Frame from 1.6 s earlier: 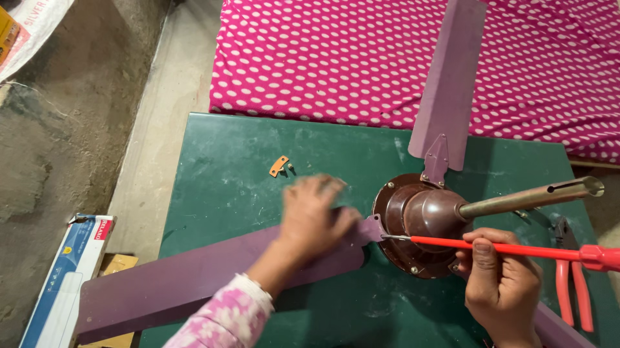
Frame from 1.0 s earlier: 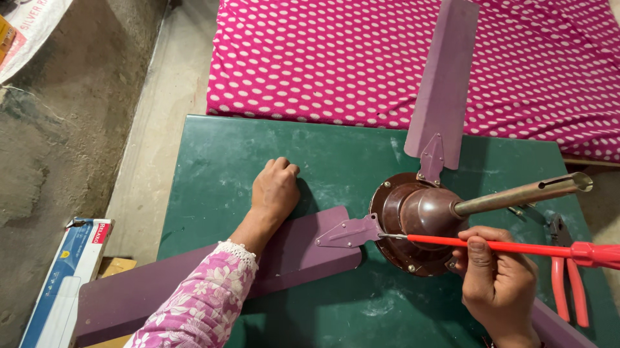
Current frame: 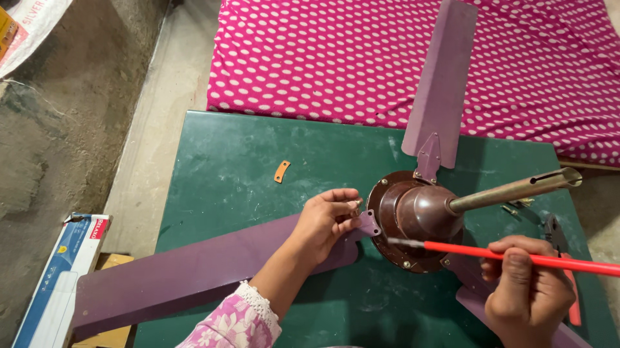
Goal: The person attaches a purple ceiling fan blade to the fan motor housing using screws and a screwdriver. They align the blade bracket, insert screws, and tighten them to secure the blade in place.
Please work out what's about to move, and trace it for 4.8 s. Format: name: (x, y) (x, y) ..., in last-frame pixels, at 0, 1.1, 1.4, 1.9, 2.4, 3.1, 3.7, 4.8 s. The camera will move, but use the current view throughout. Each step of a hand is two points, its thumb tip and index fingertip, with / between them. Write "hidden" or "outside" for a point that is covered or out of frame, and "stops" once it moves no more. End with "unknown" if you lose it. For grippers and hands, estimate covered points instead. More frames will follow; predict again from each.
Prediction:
red screwdriver: (528, 259) (535, 278) (538, 284) (528, 276) (527, 274) (525, 265) (531, 270) (534, 266)
purple fan blade: (218, 266) (204, 271) (217, 271) (218, 267) (216, 266) (214, 270) (219, 267) (188, 276)
left hand: (352, 204)/(356, 197) (348, 234)/(340, 210) (353, 215)/(349, 209) (360, 213)/(367, 208) (360, 216)/(364, 213) (356, 238)/(347, 201) (340, 289)/(329, 200) (376, 287)/(356, 233)
right hand: (516, 247)/(498, 253) (577, 283)/(536, 279) (592, 296)/(536, 280) (509, 262)/(477, 261) (494, 260)/(469, 262) (492, 252)/(470, 257) (508, 251)/(484, 256) (522, 249)/(498, 258)

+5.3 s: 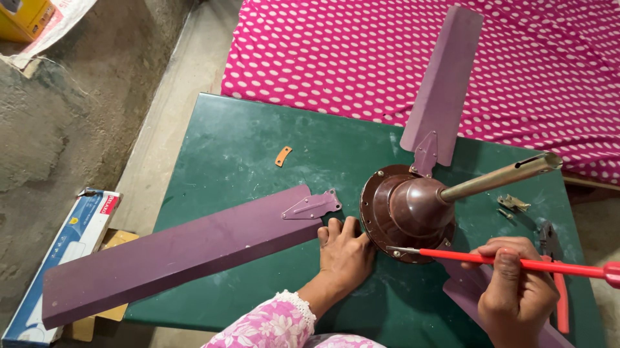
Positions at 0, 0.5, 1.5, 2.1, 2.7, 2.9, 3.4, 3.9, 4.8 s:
red screwdriver: (518, 263) (516, 263) (503, 248) (503, 243) (509, 241) (512, 237) (507, 231) (512, 231) (509, 214)
purple fan blade: (189, 251) (189, 251) (199, 248) (187, 261) (223, 249) (227, 249) (228, 247) (223, 251) (222, 250)
left hand: (372, 245)/(374, 234) (346, 236)/(345, 234) (137, 320)/(134, 241) (112, 323)/(112, 256) (150, 302)/(160, 230) (153, 300)/(163, 229) (204, 276)/(182, 203) (353, 230)/(352, 199) (357, 231)/(354, 204)
right hand: (506, 246)/(483, 256) (504, 247)/(482, 254) (485, 234)/(465, 241) (494, 228)/(470, 235) (491, 226)/(469, 231) (471, 219)/(454, 225) (454, 213)/(445, 220) (450, 212)/(441, 220) (434, 202)/(432, 210)

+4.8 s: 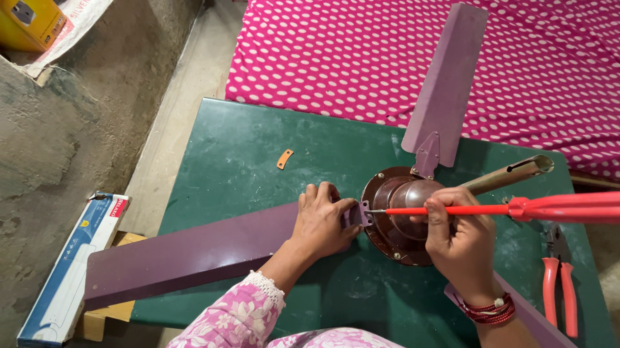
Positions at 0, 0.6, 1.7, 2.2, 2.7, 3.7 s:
red screwdriver: (504, 209) (503, 212) (500, 217) (502, 222) (505, 222) (499, 220)
left hand: (357, 229)/(354, 203) (356, 228)/(354, 205) (341, 187)/(345, 197) (362, 205)/(369, 197) (360, 205)/(364, 198) (362, 209)/(368, 203)
right hand: (431, 198)/(429, 207) (415, 208)/(426, 205) (411, 212)/(424, 208) (412, 214)/(425, 210) (413, 214)/(427, 210) (408, 213)/(421, 210)

